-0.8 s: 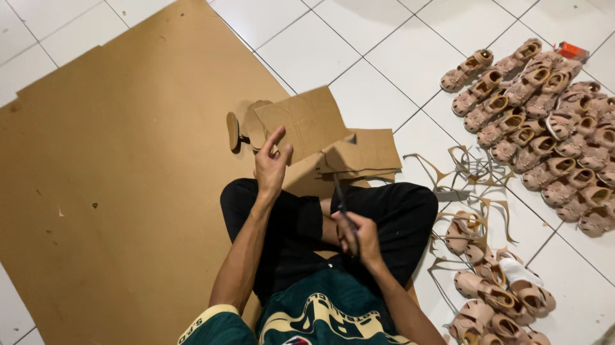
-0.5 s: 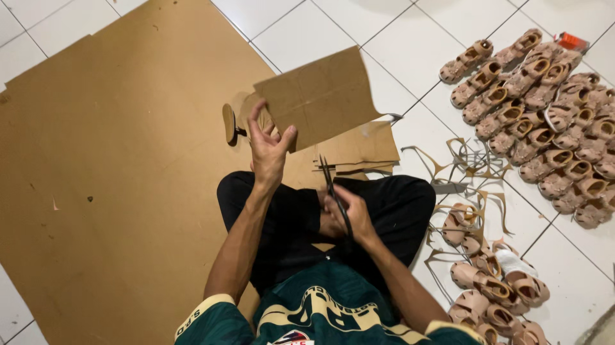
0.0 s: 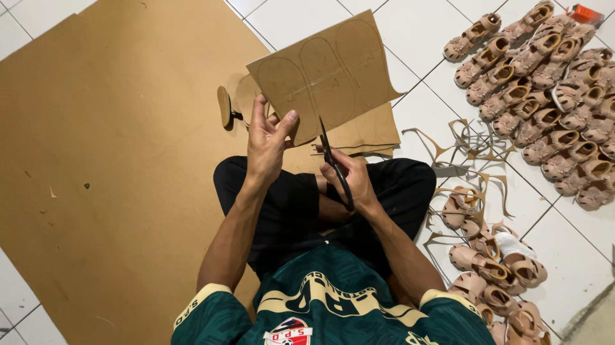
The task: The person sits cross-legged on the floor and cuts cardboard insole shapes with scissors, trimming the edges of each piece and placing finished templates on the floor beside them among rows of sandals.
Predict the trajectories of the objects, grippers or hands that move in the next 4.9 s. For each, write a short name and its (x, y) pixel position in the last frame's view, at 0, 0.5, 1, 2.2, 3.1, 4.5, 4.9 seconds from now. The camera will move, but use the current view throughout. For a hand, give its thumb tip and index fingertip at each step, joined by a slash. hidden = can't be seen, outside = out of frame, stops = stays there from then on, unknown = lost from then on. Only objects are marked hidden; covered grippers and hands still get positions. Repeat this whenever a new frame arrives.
black scissors: (332, 161) (335, 164) (339, 162) (344, 166) (342, 158) stops
cardboard sheet with traced insole outlines: (323, 77) (326, 83) (340, 96) (344, 108) (349, 124) (344, 142) (340, 145)
left hand: (291, 113)/(278, 91) (298, 120)/(284, 99) (307, 119)/(294, 93) (312, 125)/(306, 107) (314, 122)/(315, 114) (318, 131)/(320, 125) (318, 133)/(323, 126)
right hand: (318, 166)/(318, 146) (325, 168)/(328, 168) (325, 169)/(330, 173) (328, 163)/(325, 157) (331, 158)/(328, 158) (330, 164)/(331, 167) (333, 167)/(333, 166)

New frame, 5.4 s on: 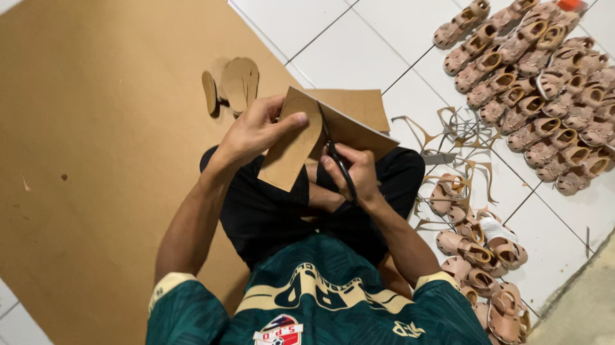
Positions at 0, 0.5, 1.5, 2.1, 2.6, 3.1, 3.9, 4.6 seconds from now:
black scissors: (332, 150) (322, 129) (328, 120) (334, 123) (323, 126) (327, 122) stops
cardboard sheet with traced insole outlines: (315, 132) (298, 97) (291, 105) (285, 105) (275, 99) (276, 108) (280, 101) (280, 101)
left hand: (298, 115)/(296, 121) (295, 95)/(275, 72) (303, 112)/(282, 81) (301, 114)/(285, 80) (292, 97)/(278, 73) (297, 109)/(282, 82) (298, 105)/(294, 76) (304, 106)/(309, 106)
right hand: (323, 157)/(324, 154) (309, 129)/(309, 138) (316, 126)/(313, 132) (322, 133)/(316, 135) (313, 132)/(310, 118) (316, 129)/(316, 136) (322, 135)/(316, 130) (320, 131)/(320, 136)

